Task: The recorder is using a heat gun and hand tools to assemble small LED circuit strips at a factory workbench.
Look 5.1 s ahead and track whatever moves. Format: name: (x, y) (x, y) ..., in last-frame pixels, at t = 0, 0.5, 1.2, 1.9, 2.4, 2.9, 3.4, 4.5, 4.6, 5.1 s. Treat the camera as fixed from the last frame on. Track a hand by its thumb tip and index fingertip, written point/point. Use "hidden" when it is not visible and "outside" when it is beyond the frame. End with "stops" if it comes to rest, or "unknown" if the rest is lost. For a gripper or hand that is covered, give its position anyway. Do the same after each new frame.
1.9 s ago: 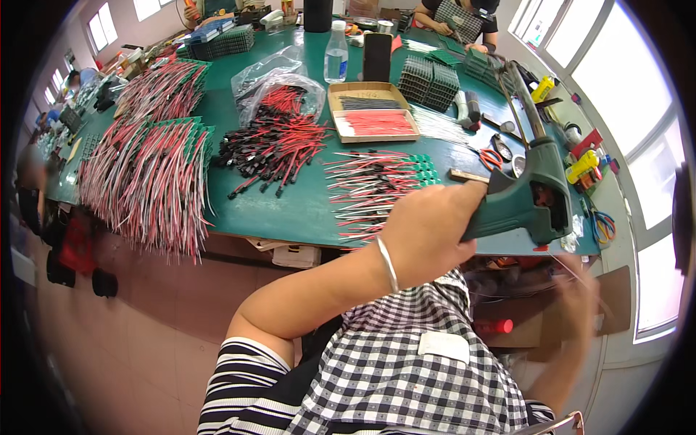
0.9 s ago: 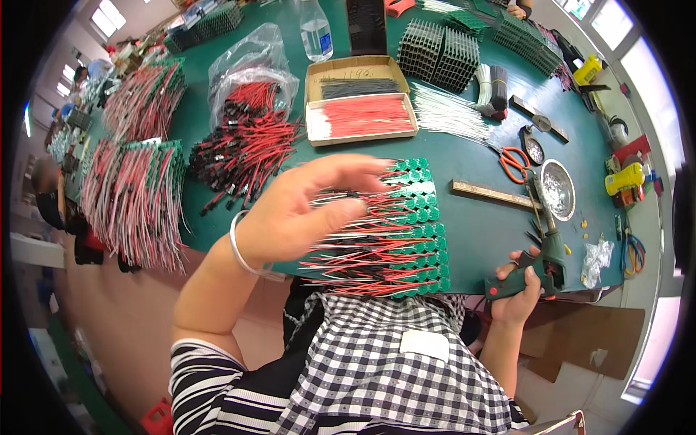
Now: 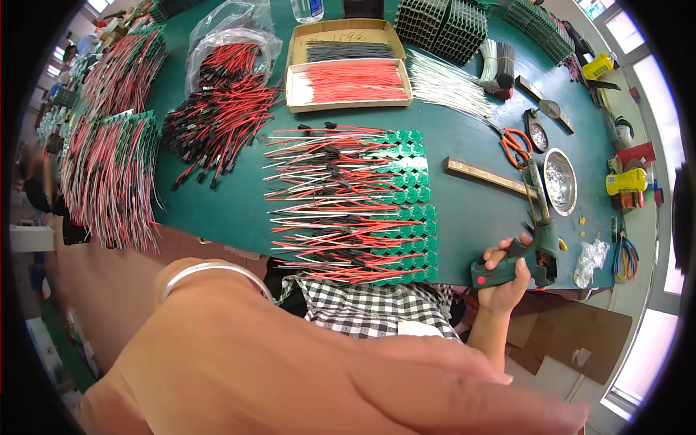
green soldering gun: (543, 246) (543, 244) (543, 245) (540, 244) (542, 244) (547, 242) (550, 241) (539, 243) (540, 243) (558, 239)

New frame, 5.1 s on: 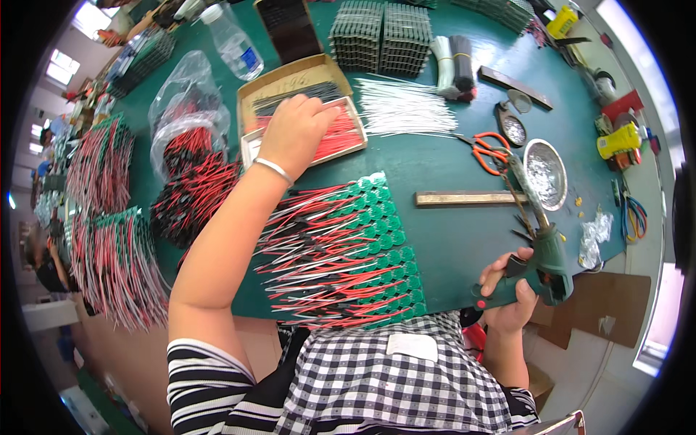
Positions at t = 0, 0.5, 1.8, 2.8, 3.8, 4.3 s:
green soldering gun: (547, 250) (455, 219) (459, 240) stops
small bunch of red wires: (335, 115) (421, 278) (357, 184) (357, 184) (360, 194) hidden
left hand: (322, 123)/(332, 116) (428, 291)/(427, 285) (349, 189)/(351, 188) (350, 189)/(354, 185) (353, 201)/(358, 195) unknown
right hand: (523, 284)/(520, 245) (423, 243)/(441, 214) (451, 269)/(444, 236) (443, 269)/(438, 254) (453, 273)/(451, 246) (452, 271)/(450, 246)

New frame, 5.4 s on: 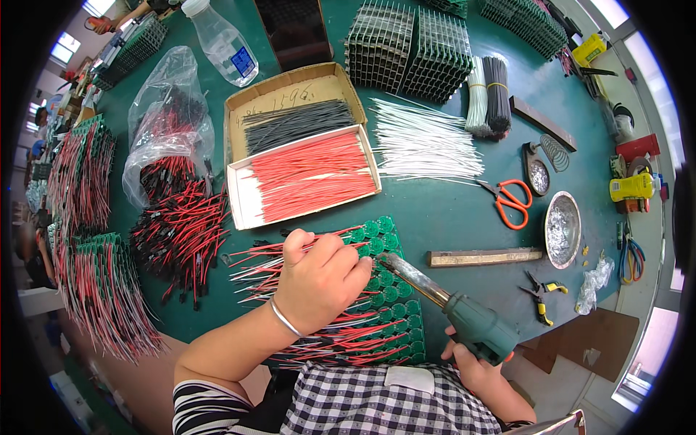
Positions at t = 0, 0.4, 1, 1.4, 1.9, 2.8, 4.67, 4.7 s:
green soldering gun: (468, 315) (476, 317) (482, 328) (468, 331) (481, 333) (466, 343) (464, 353) (465, 353)
small bunch of red wires: (368, 262) (369, 263) (373, 276) (373, 277) (373, 278) (376, 291) (381, 306) (381, 306)
left hand: (357, 271)/(365, 263) (358, 271)/(365, 265) (360, 284)/(369, 275) (362, 287)/(371, 279) (362, 287)/(368, 281) (366, 298)/(371, 293) (371, 313)/(378, 307) (371, 313)/(378, 307)
right hand: (448, 350)/(449, 329) (457, 351)/(456, 322) (461, 361)/(462, 334) (448, 362)/(447, 348) (456, 358)/(455, 358) (447, 370)/(447, 356) (446, 378)/(446, 367) (447, 378)/(446, 366)

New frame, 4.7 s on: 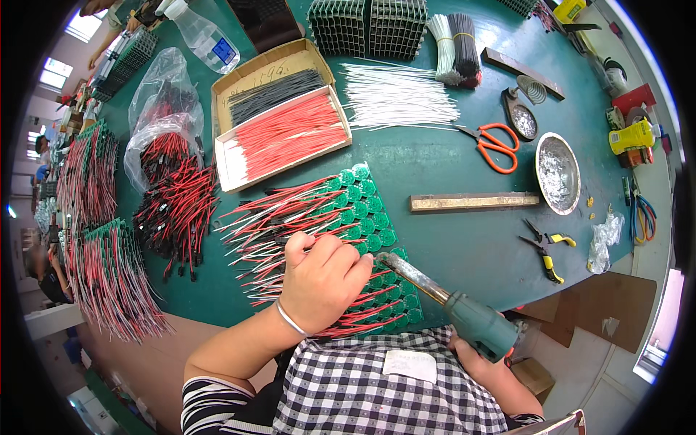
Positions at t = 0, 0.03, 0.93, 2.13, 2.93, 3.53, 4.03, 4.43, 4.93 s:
green soldering gun: (468, 315) (468, 316) (462, 253) (467, 247) (503, 259) (502, 253) (509, 249) (513, 249) (515, 245)
left hand: (359, 269)/(365, 262) (359, 269)/(365, 262) (355, 268)/(362, 261) (309, 261)/(311, 258) (333, 291)/(336, 288) (337, 288)/(339, 283) (170, 135)/(167, 133) (314, 113)/(310, 110) (193, 154)/(192, 151)
right hand: (450, 344)/(448, 331) (451, 345)/(449, 330) (447, 296)/(439, 254) (460, 291)/(450, 249) (489, 299)/(483, 254) (489, 294)/(483, 251) (498, 285)/(496, 244) (500, 283)/(495, 244) (505, 277)/(498, 239)

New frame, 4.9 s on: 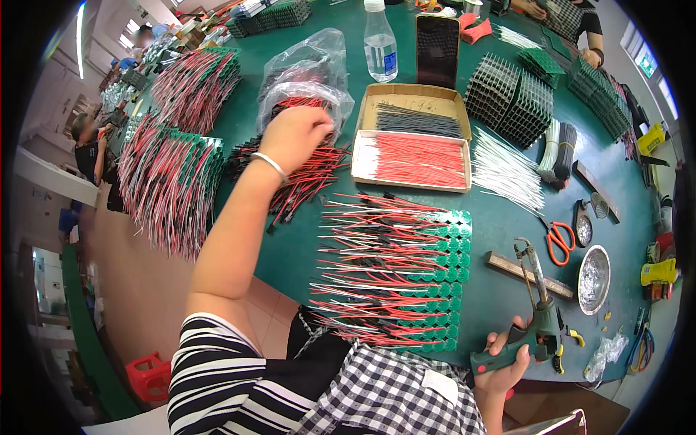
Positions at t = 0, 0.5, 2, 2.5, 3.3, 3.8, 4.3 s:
green soldering gun: (543, 323) (544, 321) (540, 284) (520, 298) (509, 298) (522, 296) (515, 293)
left hand: (333, 130)/(331, 127) (325, 154)/(325, 146) (436, 217)/(448, 208) (435, 221)/(446, 215) (438, 219)/(446, 216) (438, 219)/(445, 216) (444, 218)/(447, 212)
right hand: (527, 345)/(530, 315) (526, 345)/(531, 316) (523, 310)/(526, 286) (502, 323)/(510, 293) (486, 323)/(492, 301) (496, 316)/(499, 299) (498, 315)/(500, 298)

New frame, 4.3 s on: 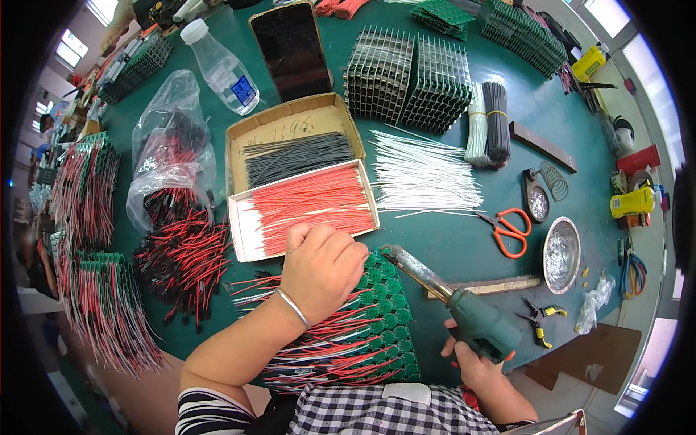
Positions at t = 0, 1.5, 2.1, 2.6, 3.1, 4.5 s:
green soldering gun: (470, 312) (488, 308) (463, 305) (464, 304) (466, 306) (476, 303)
right hand: (455, 343)/(453, 320) (467, 342)/(470, 313) (450, 340)/(448, 312) (450, 340)/(448, 311) (452, 342)/(451, 312) (460, 339)/(465, 306)

